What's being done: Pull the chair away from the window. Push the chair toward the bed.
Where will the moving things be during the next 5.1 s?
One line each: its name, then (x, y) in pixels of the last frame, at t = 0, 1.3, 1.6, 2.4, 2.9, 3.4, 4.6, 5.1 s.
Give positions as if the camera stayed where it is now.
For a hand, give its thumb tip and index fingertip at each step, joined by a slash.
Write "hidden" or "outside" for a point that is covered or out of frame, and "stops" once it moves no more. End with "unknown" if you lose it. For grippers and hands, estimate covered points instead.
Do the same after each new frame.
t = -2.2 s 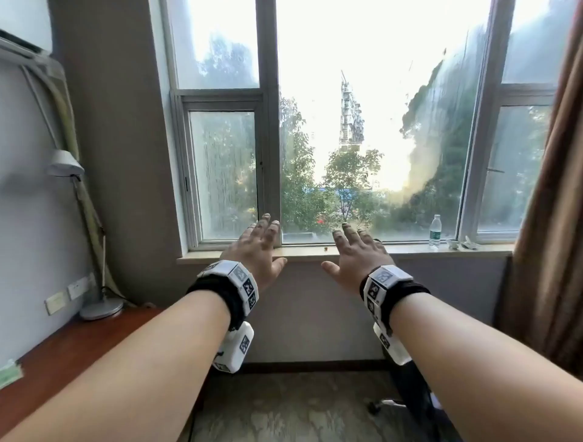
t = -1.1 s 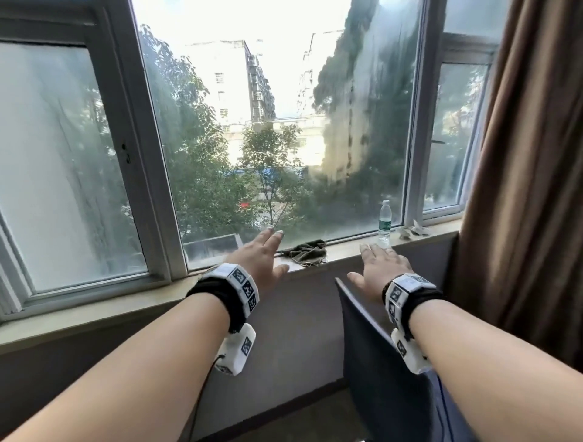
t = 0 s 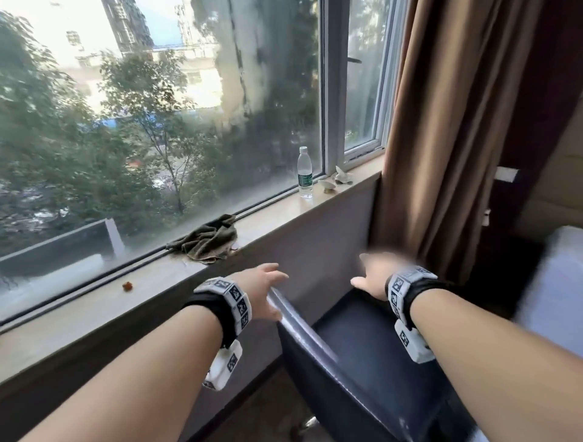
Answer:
black office chair: (355, 365) (388, 355) (388, 339) (398, 331) (404, 326) (410, 326) (446, 325) (451, 318)
left hand: (281, 318)/(287, 276) (371, 305)/(359, 291) (392, 292)/(378, 281) (386, 290)/(382, 276) (405, 287)/(387, 285) (431, 296)/(414, 284) (502, 261)/(482, 262) (519, 247)/(508, 234)
right hand: (352, 279)/(365, 267) (377, 291)/(393, 295) (407, 299)/(405, 293) (486, 293)/(461, 284) (486, 281)/(497, 275) (498, 275)/(518, 283) (521, 224)/(537, 241) (522, 226)/(519, 225)

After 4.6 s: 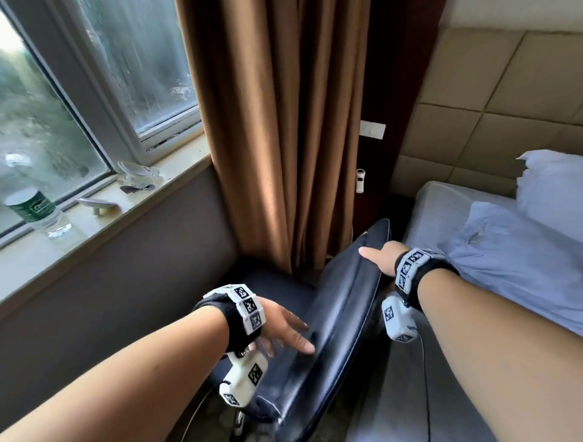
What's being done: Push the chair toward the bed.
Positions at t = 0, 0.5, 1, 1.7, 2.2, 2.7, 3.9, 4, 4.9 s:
black office chair: (314, 342) (336, 305) (332, 284) (339, 280) (329, 269) (334, 251) (311, 209) (310, 208) (325, 221)
left hand: (314, 358)/(309, 327) (357, 288)/(349, 257) (330, 231)/(322, 207) (369, 266)/(337, 249) (346, 249)/(324, 226) (368, 231)/(358, 193) (289, 155)/(266, 155) (282, 155)/(268, 158) (330, 165)/(300, 183)
right hand: (360, 246)/(383, 262) (364, 245)/(368, 231) (364, 238)/(374, 232) (348, 228)/(358, 212) (339, 214)/(344, 198) (348, 192)/(348, 193) (292, 161)/(285, 159) (288, 163)/(274, 156) (277, 169)/(272, 172)

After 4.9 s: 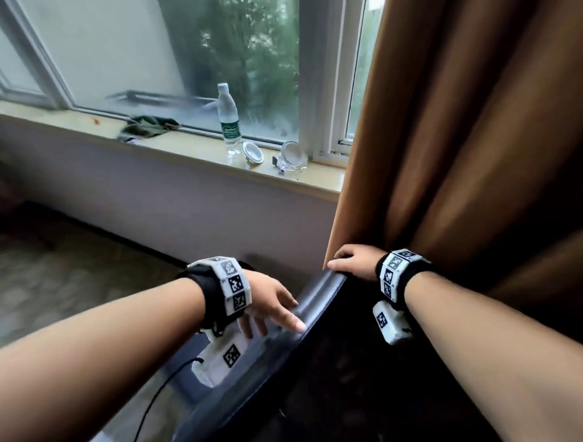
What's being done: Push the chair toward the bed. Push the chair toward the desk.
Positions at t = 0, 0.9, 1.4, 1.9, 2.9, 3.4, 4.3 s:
black office chair: (269, 365) (225, 323) (174, 305) (111, 295) (41, 258) (9, 230) outside
left hand: (307, 335)/(298, 301) (226, 322)/(241, 278) (162, 304)/(186, 268) (90, 292)/(91, 282) outside outside outside
right hand: (327, 265)/(335, 264) (280, 248)/(290, 248) (223, 238)/(240, 239) (150, 229)/(174, 250) (62, 219)/(92, 230) (21, 196)/(52, 207) outside

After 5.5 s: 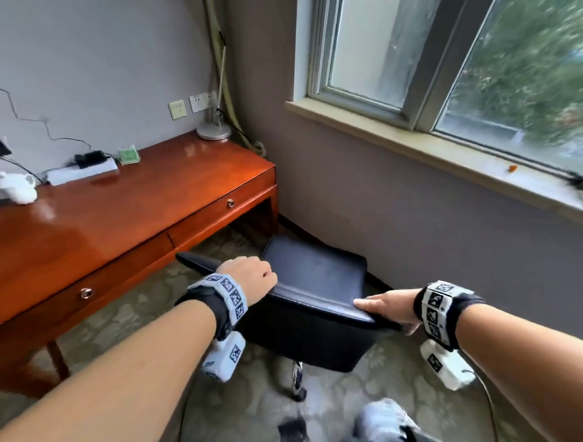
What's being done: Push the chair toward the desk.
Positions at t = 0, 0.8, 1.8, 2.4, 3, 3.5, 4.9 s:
black office chair: (305, 310) (270, 286) (183, 287) (144, 302) (127, 295) (122, 295) (210, 279)
left hand: (259, 278)/(261, 283) (225, 240)/(215, 251) (129, 252)/(143, 243) (79, 271)/(80, 236) (47, 257)/(81, 245) (66, 250)/(84, 238) (181, 314)/(206, 268)
right hand: (359, 311)/(355, 305) (347, 301)/(336, 302) (274, 310)/(269, 318) (218, 296)/(211, 312) (221, 287)/(225, 294) (204, 285)/(216, 290) (286, 230)/(289, 240)

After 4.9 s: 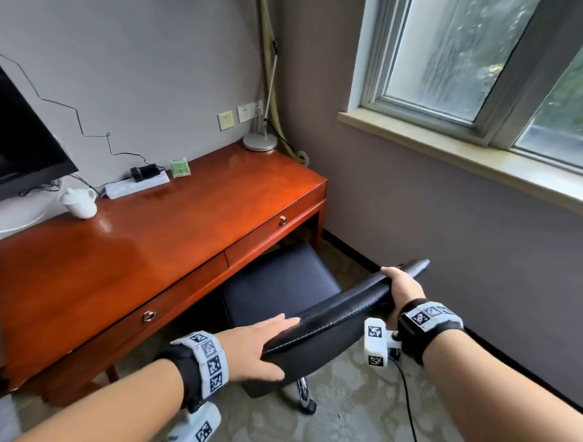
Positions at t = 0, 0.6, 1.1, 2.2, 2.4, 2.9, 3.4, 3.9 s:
black office chair: (301, 328) (337, 307) (351, 302) (280, 285) (270, 283) (252, 284) (242, 295) (235, 304)
left hand: (282, 377)/(299, 317) (336, 344)/(330, 303) (323, 336)/(320, 305) (238, 303)/(244, 280) (224, 299)/(236, 285) (204, 295)/(219, 285) (198, 309)/(196, 284) (171, 267)/(169, 266)
right hand: (379, 272)/(380, 283) (384, 238)/(388, 248) (382, 238)/(382, 244) (311, 219)/(313, 226) (301, 219)/(303, 226) (288, 217)/(291, 225) (283, 213)/(299, 236) (283, 222)/(320, 216)

